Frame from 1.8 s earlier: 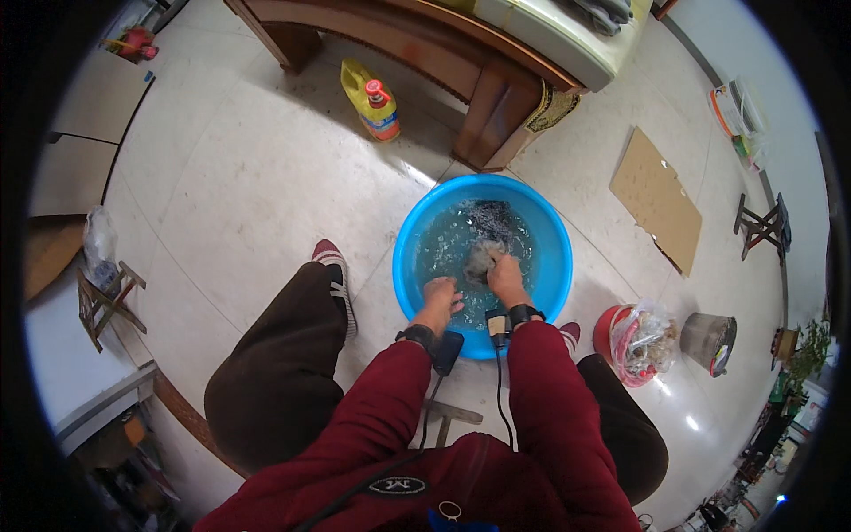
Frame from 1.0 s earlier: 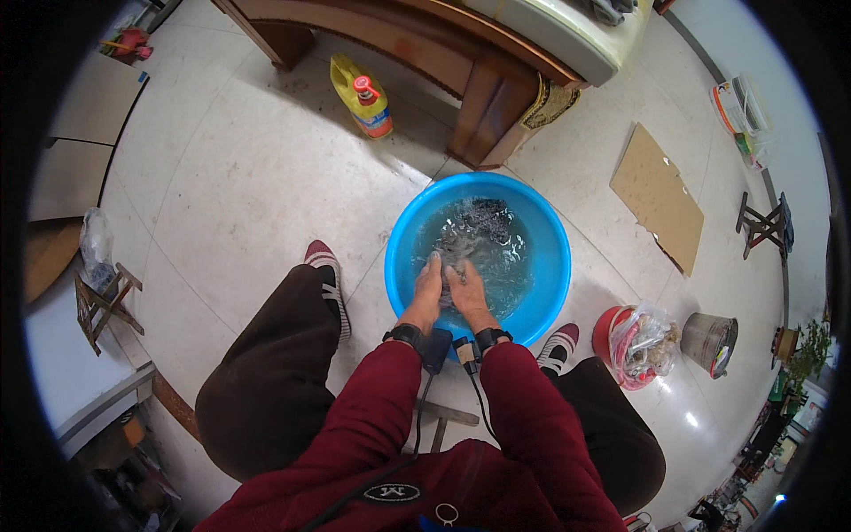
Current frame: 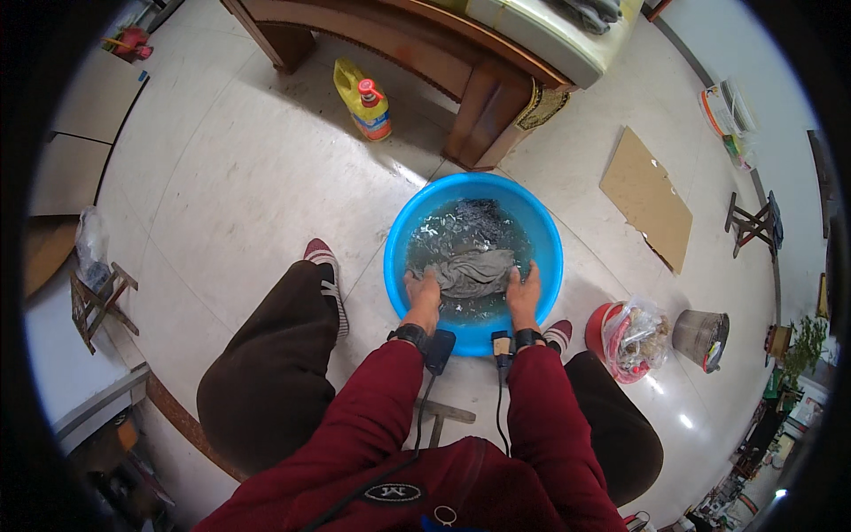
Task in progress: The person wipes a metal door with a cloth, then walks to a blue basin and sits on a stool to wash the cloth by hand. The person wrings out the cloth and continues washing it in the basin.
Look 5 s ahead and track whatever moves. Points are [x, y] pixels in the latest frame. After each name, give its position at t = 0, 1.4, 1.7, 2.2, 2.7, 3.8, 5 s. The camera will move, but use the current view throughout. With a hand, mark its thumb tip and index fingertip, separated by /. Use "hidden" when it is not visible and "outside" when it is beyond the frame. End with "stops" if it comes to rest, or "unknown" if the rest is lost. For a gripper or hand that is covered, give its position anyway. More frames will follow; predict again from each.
gray cloth: [472, 273] [464, 285] [469, 274] [484, 268] [496, 287] [465, 286] [463, 277]
left hand: [430, 266]/[421, 271] [451, 250]/[469, 257] [452, 250]/[475, 246] [441, 265]/[440, 260] [478, 274]/[479, 279] [434, 242]/[433, 244] [435, 255]/[412, 255]
right hand: [508, 270]/[526, 260] [480, 319]/[476, 304] [501, 301]/[497, 303] [529, 268]/[513, 267] [522, 274]/[519, 270] [498, 311]/[507, 317] [493, 273]/[514, 269]

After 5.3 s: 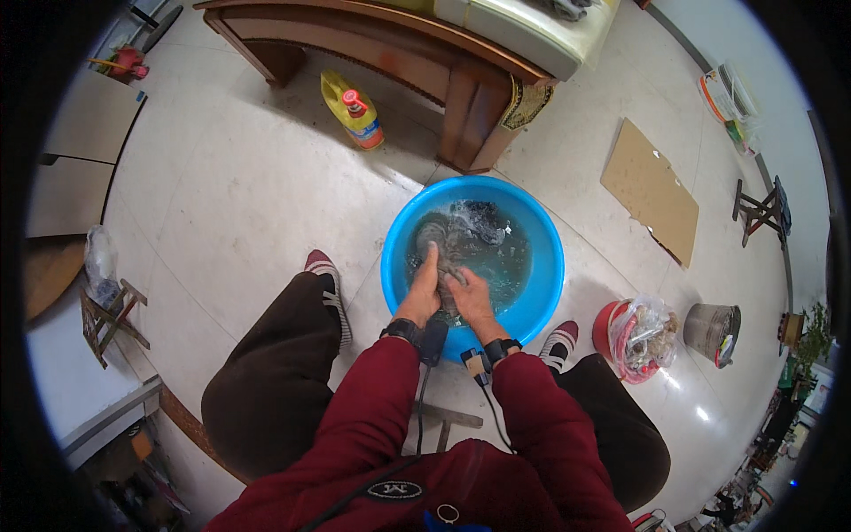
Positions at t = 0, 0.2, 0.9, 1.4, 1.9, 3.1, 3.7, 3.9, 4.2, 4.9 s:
gray cloth: [440, 259] [443, 278] [464, 277] [445, 281] [476, 281] [459, 268] [464, 269] [448, 265] [446, 278] [469, 276]
left hand: [432, 246]/[444, 253] [435, 247]/[447, 253] [428, 271]/[432, 275] [440, 256]/[456, 266] [440, 268]/[444, 271] [439, 278]/[429, 269] [434, 254]/[413, 254] [435, 250]/[438, 256] [437, 253]/[448, 261] [424, 273]/[423, 269]
right hand: [447, 276]/[450, 273] [438, 280]/[440, 282] [504, 266]/[511, 264] [433, 286]/[445, 288] [511, 264]/[518, 263] [479, 284]/[489, 276] [506, 273]/[517, 271] [453, 270]/[462, 266] [438, 279]/[447, 279] [506, 270]/[514, 266]

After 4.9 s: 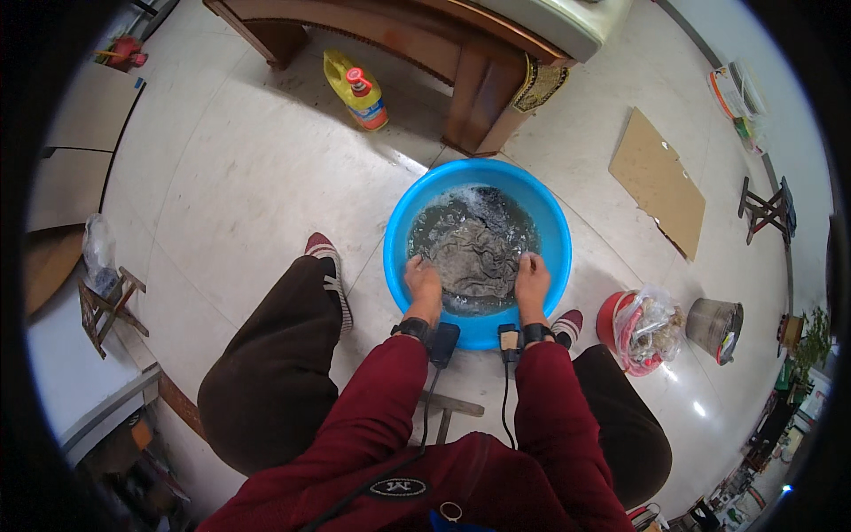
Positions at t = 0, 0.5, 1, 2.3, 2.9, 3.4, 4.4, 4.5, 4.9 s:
gray cloth: [473, 262] [461, 267] [474, 261] [466, 259] [465, 276] [455, 251] [455, 259] [459, 266] [465, 260]
left hand: [427, 258]/[426, 254] [456, 255]/[459, 264] [431, 247]/[415, 247] [444, 252]/[426, 244] [450, 248]/[455, 262] [443, 264]/[426, 253] [446, 249]/[456, 257] [443, 250]/[452, 259] [438, 249]/[447, 256]
right hand: [511, 256]/[519, 252] [459, 257]/[468, 264] [517, 259]/[533, 253] [481, 266]/[499, 257] [466, 254]/[474, 262] [478, 274]/[486, 256] [452, 253]/[461, 263] [465, 251]/[473, 261] [479, 268]/[490, 257]

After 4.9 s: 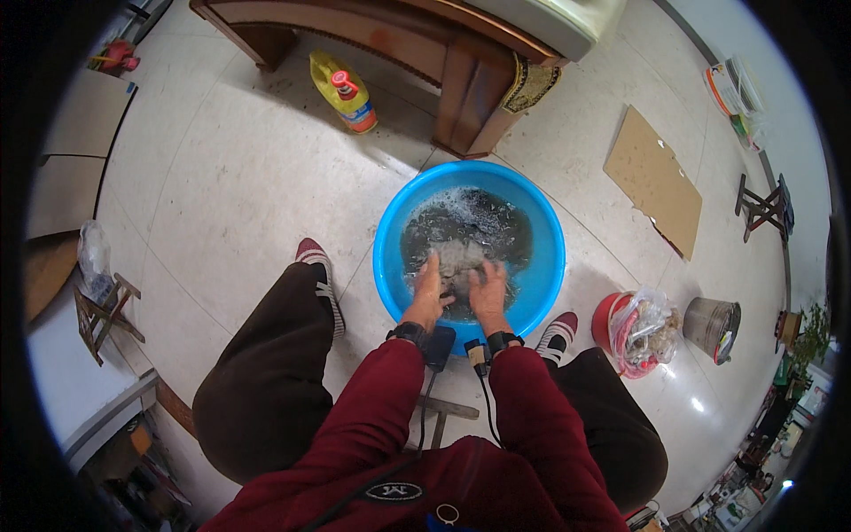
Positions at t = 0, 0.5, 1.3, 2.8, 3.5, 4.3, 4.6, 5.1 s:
gray cloth: [457, 263] [459, 271] [432, 264] [464, 277] [450, 258] [466, 266] [441, 268] [464, 284]
left hand: [430, 252]/[439, 259] [461, 262]/[465, 265] [436, 252]/[448, 257] [434, 263]/[435, 264] [421, 240]/[447, 250] [437, 259]/[436, 257] [426, 247]/[439, 255] [451, 256]/[460, 264]
right hand: [472, 270]/[483, 260] [463, 254]/[473, 263] [433, 279]/[440, 280] [501, 294]/[491, 284] [443, 285]/[448, 282] [503, 255]/[514, 250] [442, 270]/[448, 274] [467, 249]/[477, 259]

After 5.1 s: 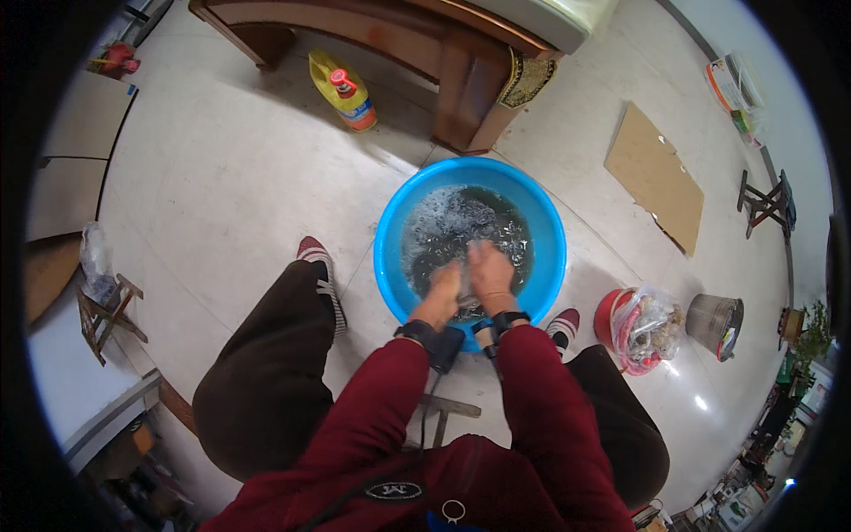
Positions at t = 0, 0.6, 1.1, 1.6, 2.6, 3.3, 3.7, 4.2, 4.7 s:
gray cloth: [465, 281] [451, 261] [450, 275] [443, 269] [444, 274] [467, 269] [460, 271] [463, 265] [454, 264]
left hand: [453, 253]/[462, 261] [431, 245]/[443, 250] [440, 245]/[450, 253] [425, 254]/[435, 258] [428, 245]/[441, 254] [433, 256]/[430, 262] [436, 253]/[421, 249] [430, 255]/[424, 251] [443, 248]/[452, 257]
right hand: [468, 246]/[479, 255] [456, 263]/[464, 255] [453, 259]/[467, 258] [450, 269]/[459, 267] [437, 275]/[448, 266] [502, 251]/[513, 251] [477, 269]/[489, 263] [501, 250]/[505, 256] [453, 252]/[460, 254]

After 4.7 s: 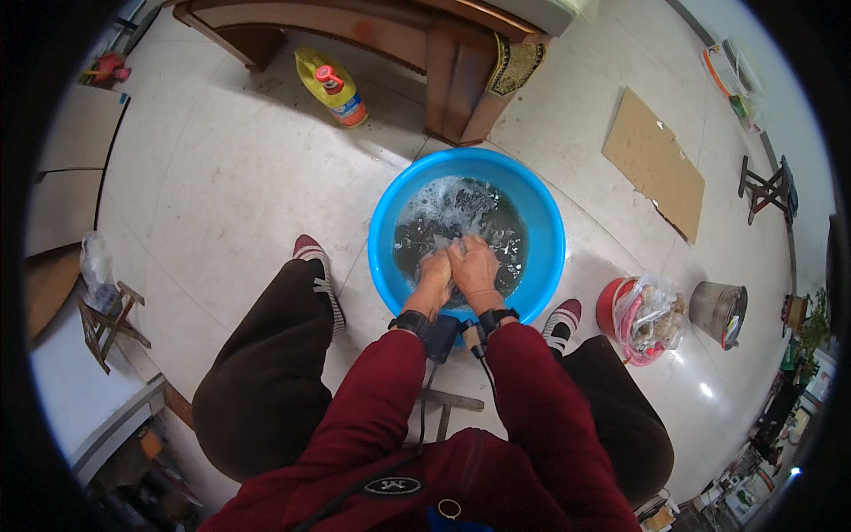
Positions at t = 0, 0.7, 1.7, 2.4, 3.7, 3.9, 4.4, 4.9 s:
gray cloth: [452, 257] [437, 268] [460, 275] [440, 255] [487, 249] [480, 250] [482, 251] [473, 277]
left hand: [441, 241]/[450, 249] [426, 240]/[437, 246] [450, 248]/[460, 259] [432, 242]/[446, 250] [447, 226]/[463, 232] [438, 229]/[471, 243] [438, 235]/[488, 242] [501, 289]/[506, 275]
right hand: [450, 245]/[457, 247] [432, 267]/[438, 267] [461, 239]/[471, 250] [436, 258]/[447, 263] [504, 265]/[502, 250] [507, 259]/[506, 246] [497, 266]/[501, 244] [534, 297]/[511, 270]

